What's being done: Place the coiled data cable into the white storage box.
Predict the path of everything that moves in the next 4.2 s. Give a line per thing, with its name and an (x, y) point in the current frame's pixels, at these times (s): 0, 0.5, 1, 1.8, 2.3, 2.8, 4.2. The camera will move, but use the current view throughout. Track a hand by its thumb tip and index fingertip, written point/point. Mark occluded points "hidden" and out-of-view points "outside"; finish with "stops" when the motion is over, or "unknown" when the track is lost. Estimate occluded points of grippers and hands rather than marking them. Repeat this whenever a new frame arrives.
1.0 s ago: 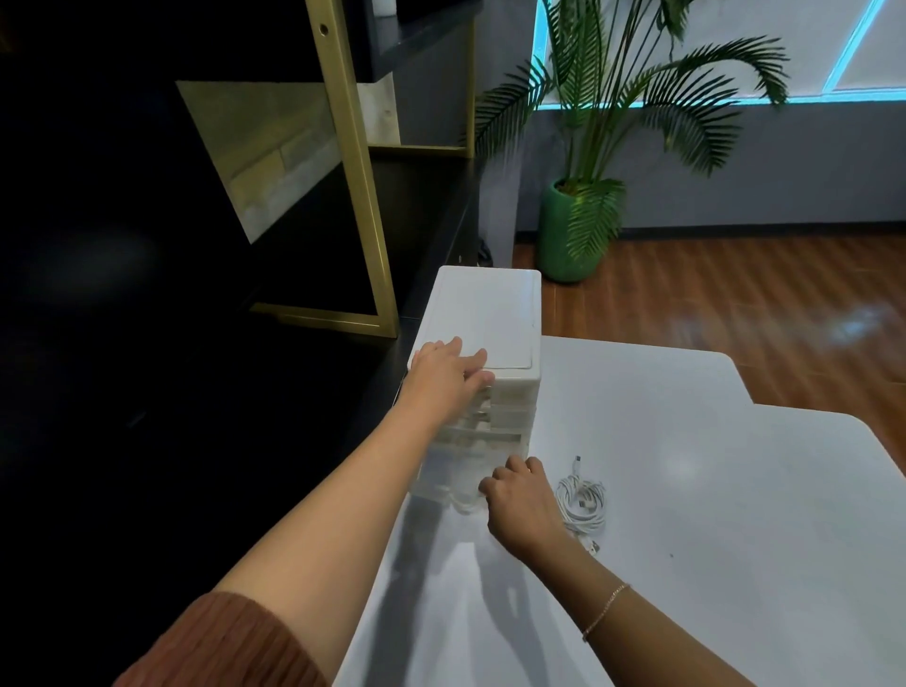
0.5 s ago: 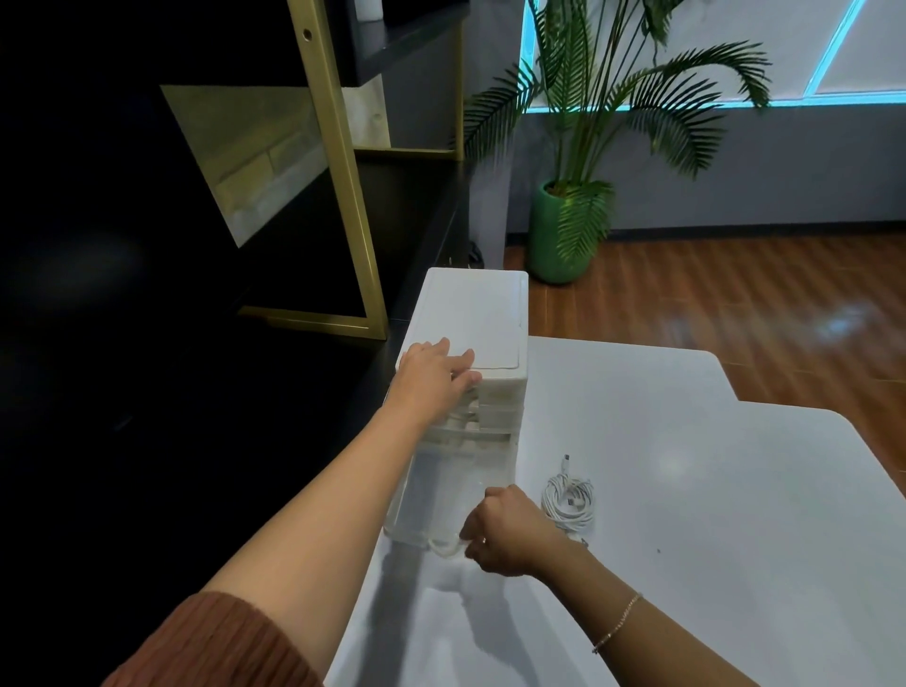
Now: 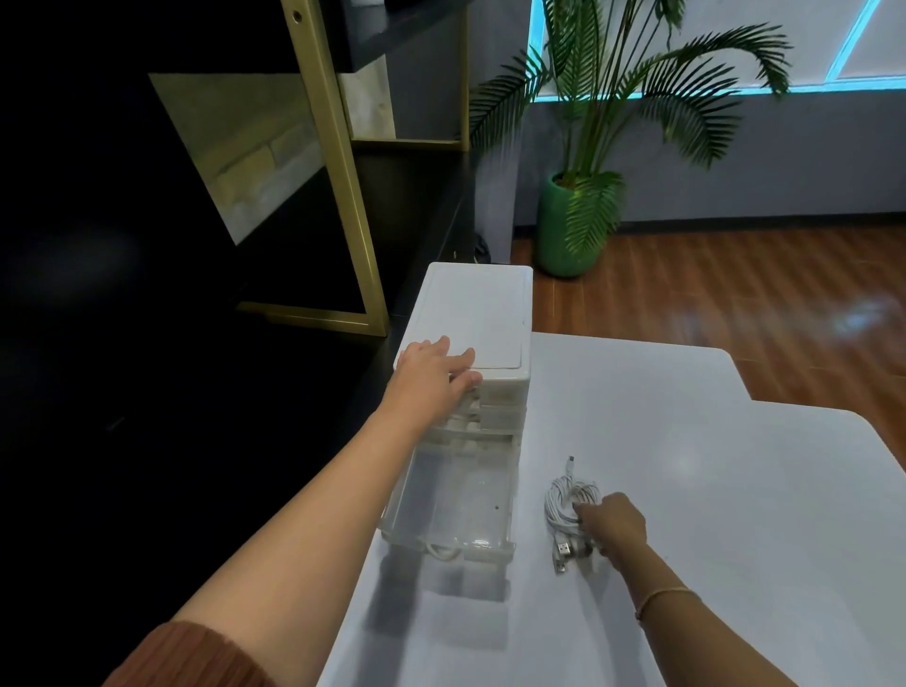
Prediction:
coiled white data cable: (571, 509) (564, 483) (457, 478) (448, 473) (461, 456) (458, 452) hidden
clear plastic drawer: (453, 500) (453, 500) (453, 500) (453, 500) (453, 500) (453, 500) (466, 456)
right hand: (574, 508)/(597, 518) (572, 489)/(580, 495) (454, 474)/(472, 485) (462, 455)/(465, 442) (439, 479)/(434, 436) (437, 480)/(425, 438) (476, 468)/(544, 403)

